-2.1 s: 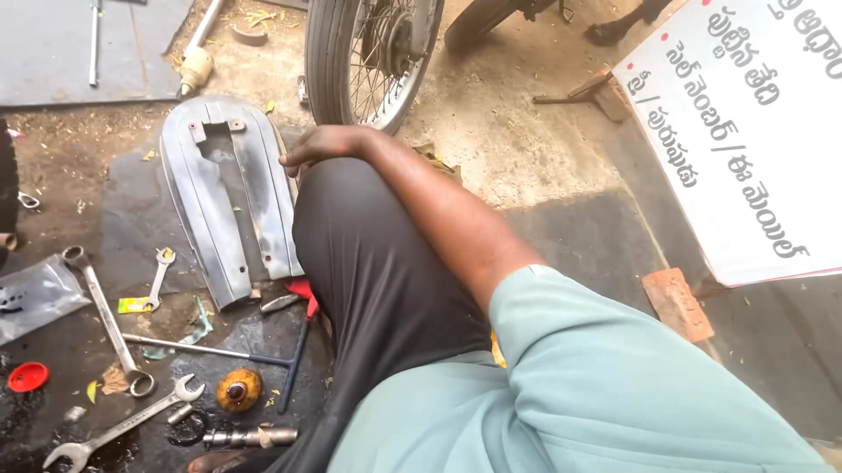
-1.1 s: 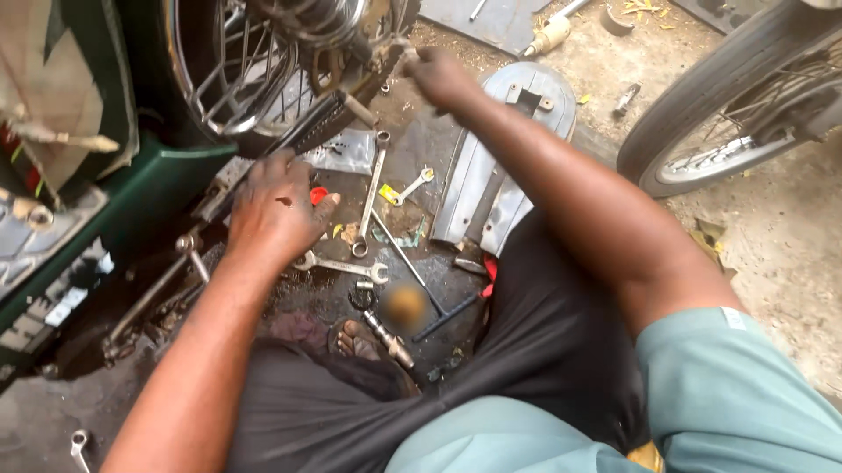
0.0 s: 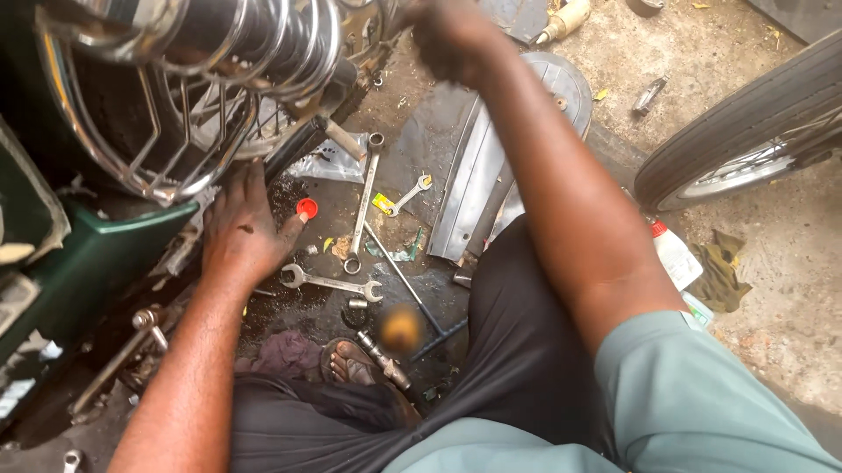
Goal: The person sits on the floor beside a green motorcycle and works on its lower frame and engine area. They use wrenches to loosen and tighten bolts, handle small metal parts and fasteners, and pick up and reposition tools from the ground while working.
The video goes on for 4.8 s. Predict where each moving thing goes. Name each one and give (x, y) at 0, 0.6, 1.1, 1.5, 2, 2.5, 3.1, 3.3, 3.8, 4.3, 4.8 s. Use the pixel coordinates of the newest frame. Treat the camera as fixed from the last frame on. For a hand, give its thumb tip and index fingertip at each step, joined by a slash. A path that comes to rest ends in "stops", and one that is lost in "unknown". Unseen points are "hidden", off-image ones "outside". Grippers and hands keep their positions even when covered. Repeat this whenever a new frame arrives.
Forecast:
left hand: (303, 221)/(250, 158) (251, 190)/(260, 207) (213, 192)/(225, 204) (212, 187)/(220, 198) (219, 185)/(229, 200) (216, 185)/(231, 200) (216, 185)/(232, 202) (216, 186)/(233, 200) (213, 187)/(229, 202) (217, 187)/(233, 198) (216, 186)/(230, 192)
right hand: (416, 42)/(397, 43) (391, 49)/(395, 48) (407, 57)/(410, 58) (389, 85)/(392, 79) (414, 65)/(417, 71) (398, 67)/(400, 67) (408, 57)/(409, 56) (408, 78)/(408, 68) (398, 63)/(400, 52) (412, 80)/(414, 87) (399, 78)/(395, 69)

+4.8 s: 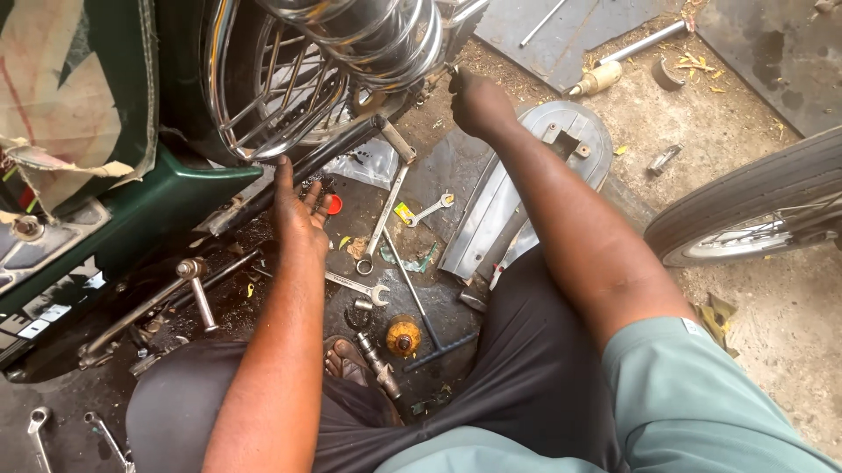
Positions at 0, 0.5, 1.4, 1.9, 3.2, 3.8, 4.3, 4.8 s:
left hand: (284, 160)/(284, 171) (286, 164)/(286, 177) (288, 162)/(287, 176) (284, 163)/(284, 177) (292, 162)/(297, 167) (290, 163)/(293, 170) (307, 158)/(319, 167) (317, 164)/(339, 172)
right hand: (459, 96)/(456, 88) (474, 96)/(474, 106) (453, 85)/(458, 95) (469, 90)/(467, 88) (434, 239)/(427, 235) (406, 248)/(408, 244) (410, 226)/(409, 224) (451, 123)/(455, 136)

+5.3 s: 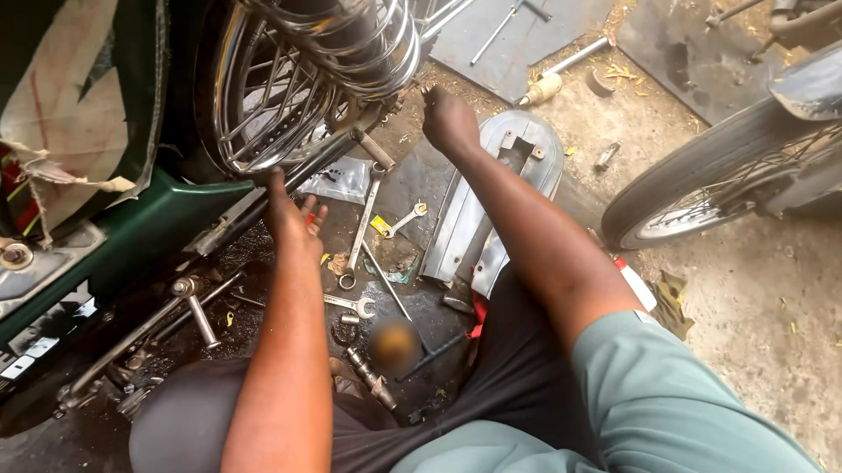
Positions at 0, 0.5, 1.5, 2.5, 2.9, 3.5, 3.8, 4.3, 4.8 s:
small open-end wrench: (425, 91) hidden hidden (416, 74) (428, 84) (419, 77) (424, 83) (415, 80) (423, 81)
right hand: (429, 104)/(434, 105) (424, 93)/(423, 83) (436, 94)/(436, 93) (426, 88)/(425, 88) (437, 112)/(433, 117) (431, 86)/(433, 89) (441, 106)/(439, 110) (424, 88)/(427, 85) (431, 112)/(433, 109)

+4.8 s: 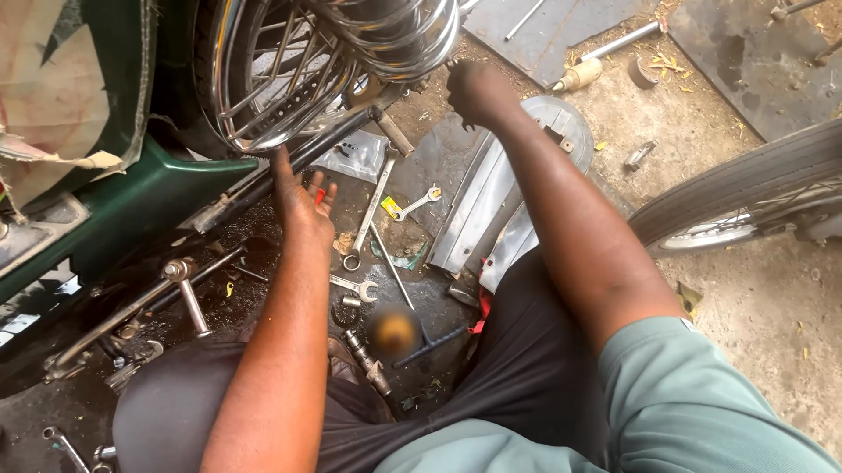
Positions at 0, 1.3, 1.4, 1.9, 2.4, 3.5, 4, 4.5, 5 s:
small open-end wrench: (453, 64) hidden hidden (434, 166) stops
left hand: (280, 147)/(278, 165) (285, 149)/(283, 157) (282, 149)/(281, 158) (289, 159)/(297, 165) (292, 151)/(293, 164) (290, 148)/(293, 154) (304, 147)/(308, 153) (307, 181)/(315, 177) (285, 164)/(282, 176)
right hand: (459, 97)/(460, 94) (436, 165)/(442, 158) (385, 180)/(395, 175) (312, 138)/(302, 150) (445, 68)/(433, 69) (435, 38)/(412, 28) (372, 67)/(363, 70) (417, 158)/(423, 152) (442, 190)/(446, 186)

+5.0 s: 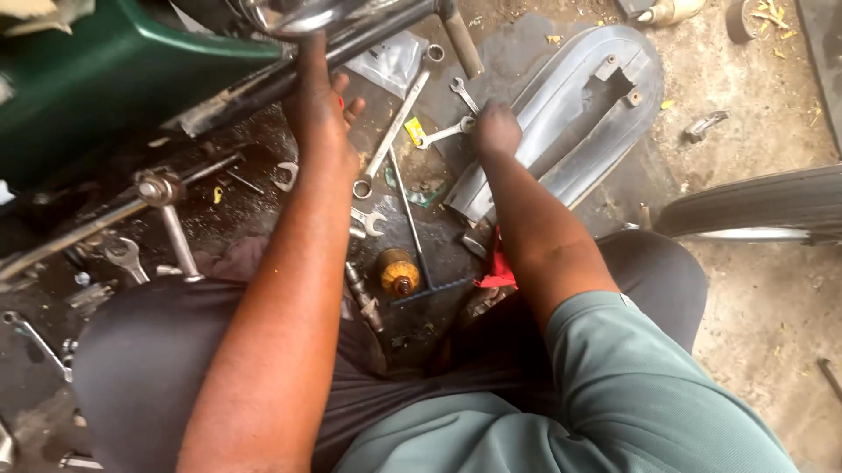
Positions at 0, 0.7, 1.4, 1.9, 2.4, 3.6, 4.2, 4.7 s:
left hand: (316, 40)/(305, 58) (316, 22)/(305, 44) (314, 20)/(304, 46) (312, 20)/(301, 50) (313, 22)/(310, 50) (307, 31)/(307, 53) (325, 18)/(311, 43) (300, 28)/(311, 48)
right hand: (481, 116)/(487, 112) outside outside outside unknown

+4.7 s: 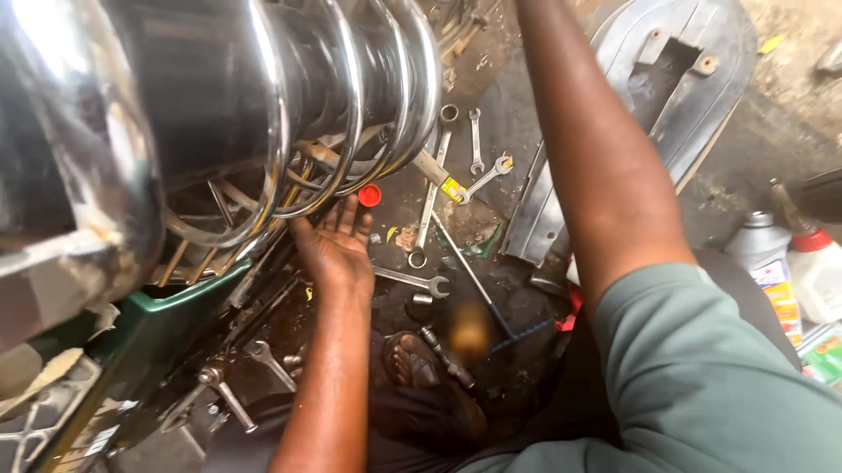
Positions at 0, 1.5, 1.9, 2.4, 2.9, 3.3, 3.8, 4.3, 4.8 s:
long double-ended ring wrench: (433, 187) (433, 187) (433, 187) (433, 187) (433, 187) (433, 187) (471, 149) (461, 155) (457, 130)
left hand: (287, 203)/(315, 192) (291, 186)/(318, 176) (293, 199)/(304, 189) (279, 209)/(302, 194) (287, 190)/(305, 182) (295, 189)/(306, 180) (280, 193)/(297, 181) (284, 191)/(303, 185) (284, 195)/(303, 188)
right hand: (454, 10)/outside (513, 3)/(503, 12) (400, 119)/(417, 108) (459, 181)/(475, 165) (471, 187)/(461, 159) (432, 187)/(449, 177) (452, 168)/(456, 167) (482, 130)/(453, 153) (460, 107)/(445, 110)

